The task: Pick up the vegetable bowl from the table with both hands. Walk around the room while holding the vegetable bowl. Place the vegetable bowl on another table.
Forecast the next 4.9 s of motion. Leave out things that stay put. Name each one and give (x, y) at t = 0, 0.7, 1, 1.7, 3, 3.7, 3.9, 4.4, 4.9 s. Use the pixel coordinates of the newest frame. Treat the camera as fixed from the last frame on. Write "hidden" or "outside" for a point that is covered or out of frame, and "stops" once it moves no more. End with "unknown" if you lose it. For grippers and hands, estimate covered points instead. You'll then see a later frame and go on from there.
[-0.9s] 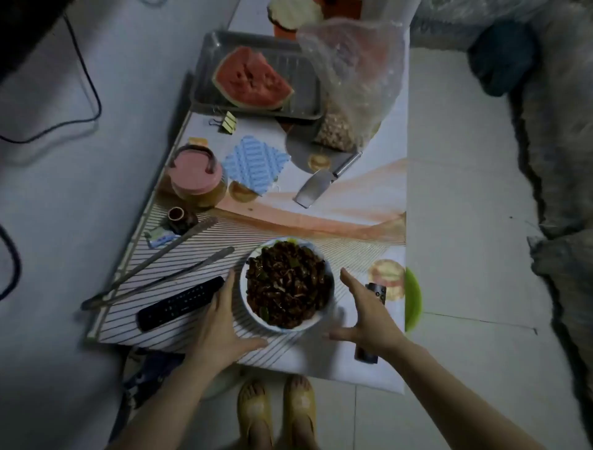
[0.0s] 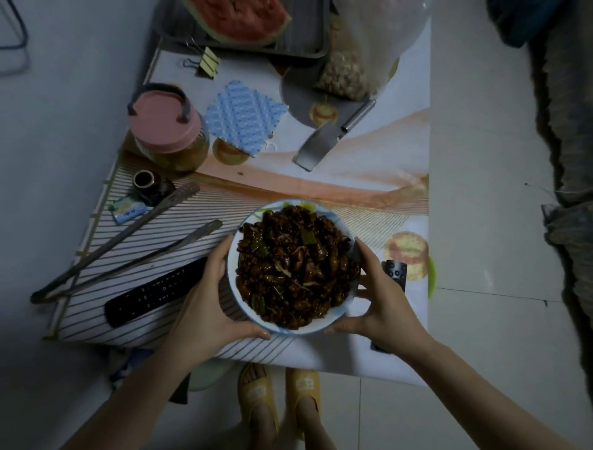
blue-rimmed bowl of dark stir-fried vegetables: (294, 266) hidden hidden hidden outside outside outside outside outside

